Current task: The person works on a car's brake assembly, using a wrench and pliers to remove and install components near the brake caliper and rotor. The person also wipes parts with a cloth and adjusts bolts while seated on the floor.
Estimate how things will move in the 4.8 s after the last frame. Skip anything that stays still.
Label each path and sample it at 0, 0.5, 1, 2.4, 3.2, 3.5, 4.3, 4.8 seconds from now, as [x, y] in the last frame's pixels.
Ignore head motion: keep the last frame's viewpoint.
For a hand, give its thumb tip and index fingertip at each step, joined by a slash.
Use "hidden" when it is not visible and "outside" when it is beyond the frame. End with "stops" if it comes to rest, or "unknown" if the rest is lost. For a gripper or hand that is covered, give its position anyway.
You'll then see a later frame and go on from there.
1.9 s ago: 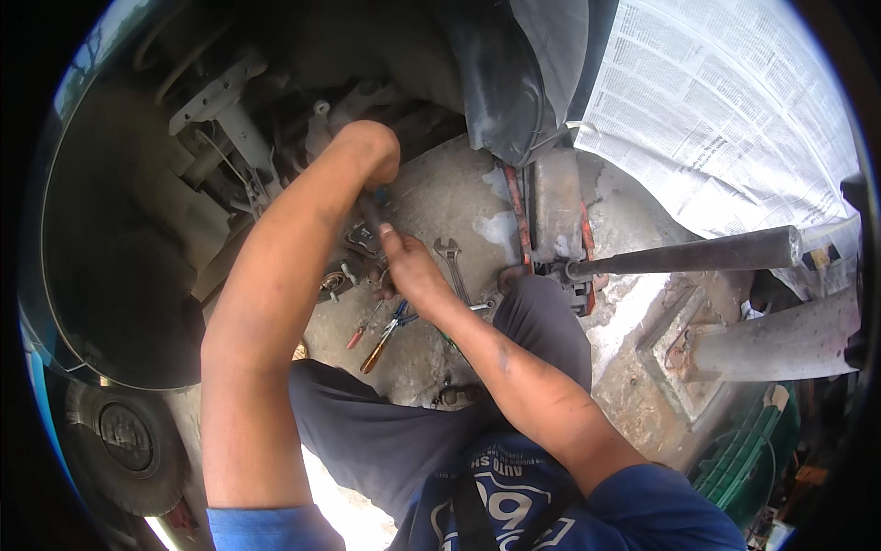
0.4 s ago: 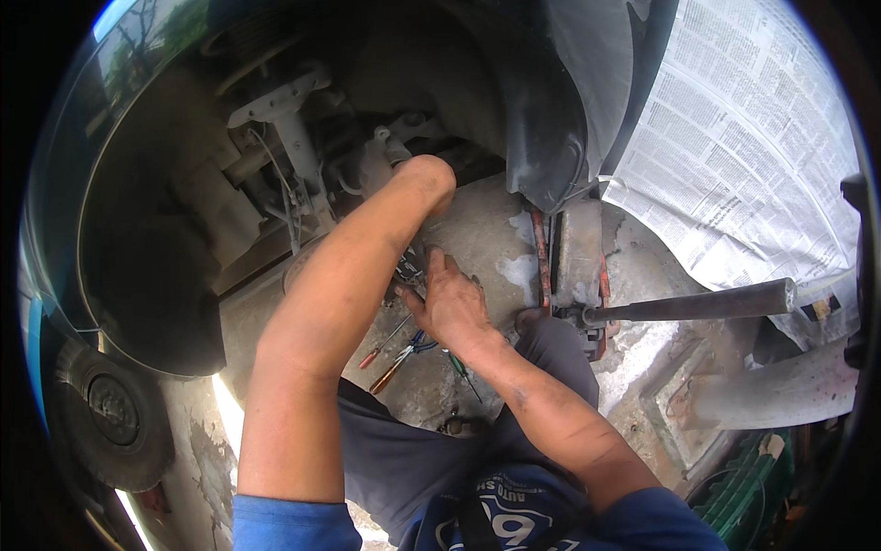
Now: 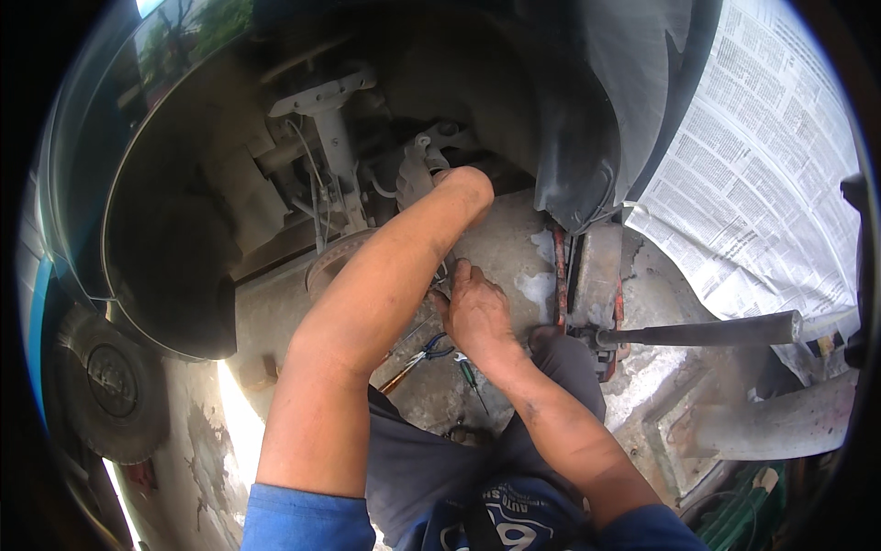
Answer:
large adjustable wrench: [498, 322] [498, 322] [498, 322] [498, 322] [498, 322] [498, 322] [489, 328] [491, 293]
gray brake caliper: [420, 168] [419, 170] [420, 168] [412, 171] [430, 208] [451, 214] [432, 205] [426, 202]
left hand: [441, 224]/[438, 224] [444, 222]/[442, 222] [444, 222]/[441, 218] [441, 226]/[437, 211] [446, 177]/[445, 171] [466, 184]/[458, 184] [434, 186]/[428, 192] [426, 185]/[422, 188]
right hand: [436, 279]/[460, 275] [437, 283]/[457, 274] [437, 271]/[446, 291] [428, 288]/[451, 269] [429, 272]/[429, 273] [435, 268]/[432, 276] [483, 353]/[497, 342] [482, 317]/[487, 319]

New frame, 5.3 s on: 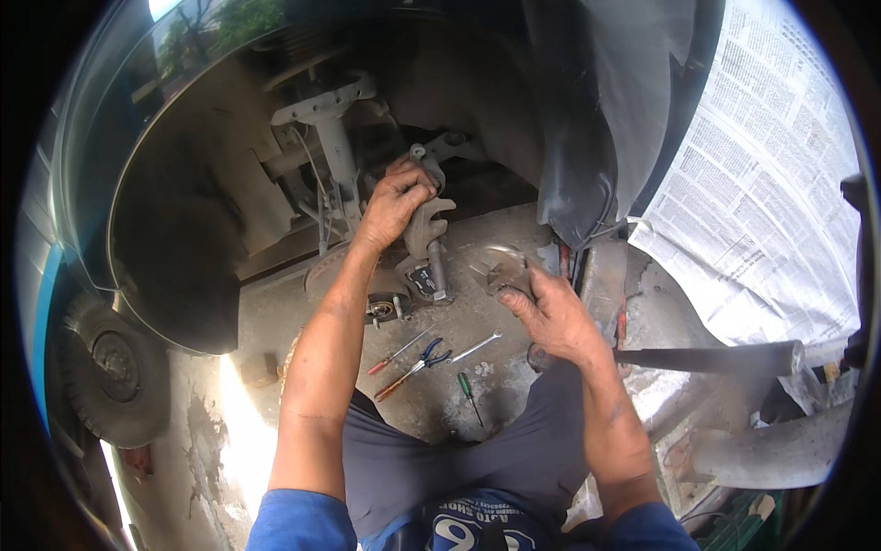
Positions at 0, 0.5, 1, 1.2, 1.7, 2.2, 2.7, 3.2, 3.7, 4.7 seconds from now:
large adjustable wrench: [530, 287] [523, 266] [512, 257] [514, 253] [517, 256] [516, 296] [477, 354] [538, 312] [482, 292] [508, 281]
gray brake caliper: [424, 209] [432, 207] [434, 210] [432, 208] [429, 206] [433, 210] [433, 208] [428, 213] [422, 177] [423, 185]
left hand: [428, 194]/[426, 194] [449, 184]/[449, 183] [452, 189]/[455, 184] [448, 187]/[448, 184] [444, 187]/[445, 187] [441, 189]/[442, 188] [440, 184]/[441, 182] [438, 189]/[430, 186] [438, 229]/[460, 219] [453, 247]/[451, 232]
right hand: [500, 295]/[508, 273] [481, 299]/[489, 280] [480, 300]/[483, 279] [482, 300]/[492, 280] [475, 302]/[492, 280] [480, 321]/[491, 284] [454, 355]/[463, 356] [525, 304]/[534, 305] [447, 294]/[454, 287] [507, 290]/[520, 266]

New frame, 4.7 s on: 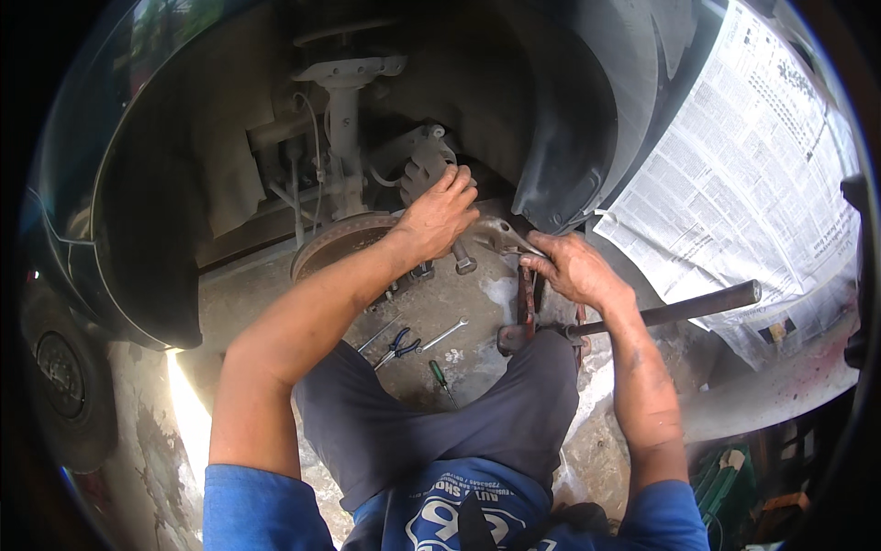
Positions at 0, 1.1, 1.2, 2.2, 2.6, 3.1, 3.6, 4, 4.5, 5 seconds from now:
large adjustable wrench: [531, 249] [513, 280] [502, 292] [437, 336] [407, 331] [495, 220] [534, 259] [492, 307] [427, 333] [410, 326]
large steel bolt with nut: [460, 253] [473, 252] [474, 253] [472, 254] [461, 249] [432, 241] [472, 253] [475, 255] [471, 251] [455, 247]
right hand: [524, 260]/[528, 241] [502, 288]/[507, 283] [486, 300]/[491, 296] [393, 413]/[394, 371] [377, 390]/[364, 363] [541, 163]/[556, 103] [603, 228]/[607, 232] [505, 309]/[497, 326] [370, 416]/[364, 399] [363, 369]/[375, 357]

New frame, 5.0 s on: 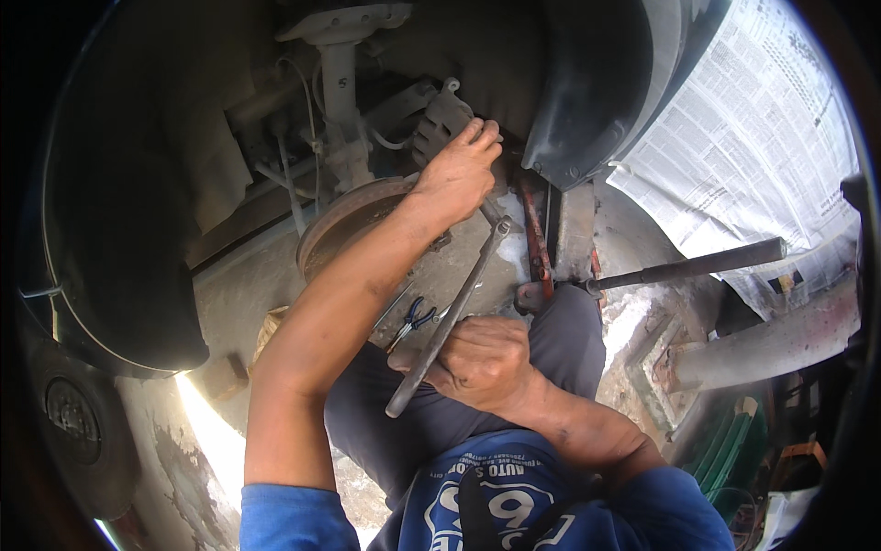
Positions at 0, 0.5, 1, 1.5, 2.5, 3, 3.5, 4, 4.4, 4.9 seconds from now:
large adjustable wrench: [456, 306] [568, 168] [532, 224] [447, 293] [569, 187] [477, 268] [441, 304] [458, 279] [588, 169] [635, 159]
large steel bolt with nut: [491, 211] [493, 210] [473, 212] [473, 212] [487, 209] [468, 213] [495, 213] [501, 216] [539, 218] [501, 203]
left hand: [473, 187]/[466, 181] [470, 188]/[467, 184] [467, 189]/[472, 186] [467, 189]/[474, 187] [465, 192]/[473, 188] [468, 191]/[477, 187] [464, 190]/[467, 186] [471, 189]/[469, 181] [463, 183]/[464, 170] [503, 146]/[508, 133]
right hand: [408, 363]/[421, 347] [602, 96]/[645, 64] [575, 206]/[582, 203] [419, 376]/[421, 355] [618, 141]/[649, 125] [491, 284]/[478, 302] [382, 403]/[373, 389] [392, 356]/[366, 340] [564, 145]/[660, 91] [621, 116]/[662, 83]

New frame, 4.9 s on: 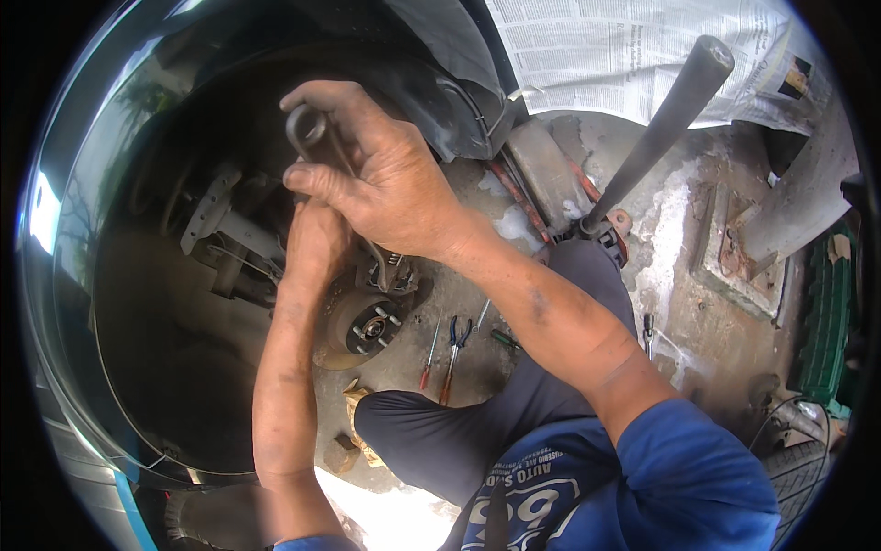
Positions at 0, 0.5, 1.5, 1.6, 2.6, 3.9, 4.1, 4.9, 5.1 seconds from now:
large adjustable wrench: [347, 186] [462, 201] [399, 346] [397, 346] [330, 309] [441, 283] [419, 307] [377, 346] [435, 267]
large steel bolt with nut: [364, 263] [375, 247] [370, 263] [375, 258] [388, 222] [373, 257] [376, 254] stops
gray brake caliper: [323, 211] [328, 213] [336, 231] stops
left hand: [351, 204]/[355, 184] [348, 206]/[349, 195] [318, 212]/[320, 198] [320, 212]/[321, 198] [321, 210]/[325, 200] [320, 212]/[325, 205] [319, 212]/[324, 208] [322, 211]/[324, 204] [325, 209]/[327, 200]
right hand: [289, 183]/[291, 101] [510, 132]/[515, 122] [440, 411]/[421, 396] [429, 421]/[408, 407] [283, 308]/[249, 356] [409, 307]/[425, 282] [391, 325]/[396, 309] [367, 324]/[366, 328] [421, 273]/[419, 258]

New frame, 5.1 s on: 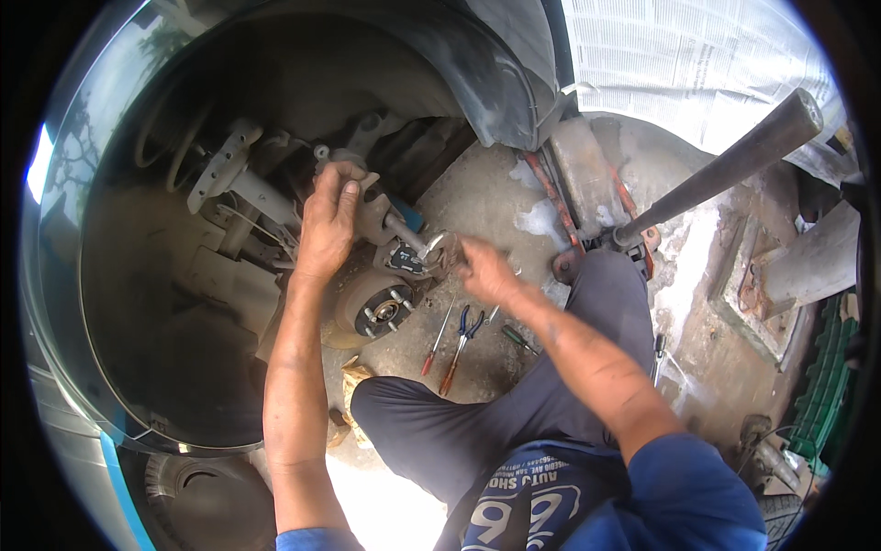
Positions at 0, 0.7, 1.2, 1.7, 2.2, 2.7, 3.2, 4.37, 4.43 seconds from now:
large adjustable wrench: [461, 259] [505, 189] [510, 331] hidden hidden hidden hidden hidden hidden
gray brake caliper: [362, 207] [352, 197] [341, 183] [343, 186] [343, 186] [344, 179] [342, 184] [339, 180] [336, 178]
left hand: [353, 184]/[356, 174] [361, 182]/[362, 173] [366, 177]/[368, 169] [370, 177]/[373, 168] [371, 176]/[375, 168] [371, 177]/[375, 168] [365, 180]/[366, 171] [374, 181]/[374, 173] [373, 183]/[372, 174]
right hand: [446, 263]/[444, 247] [497, 208]/[472, 207] [521, 327]/[504, 325] [423, 223]/[420, 246] [422, 245]/[435, 238] [417, 241]/[436, 232] [405, 231]/[416, 242] [438, 233]/[433, 214] [442, 234]/[437, 213]

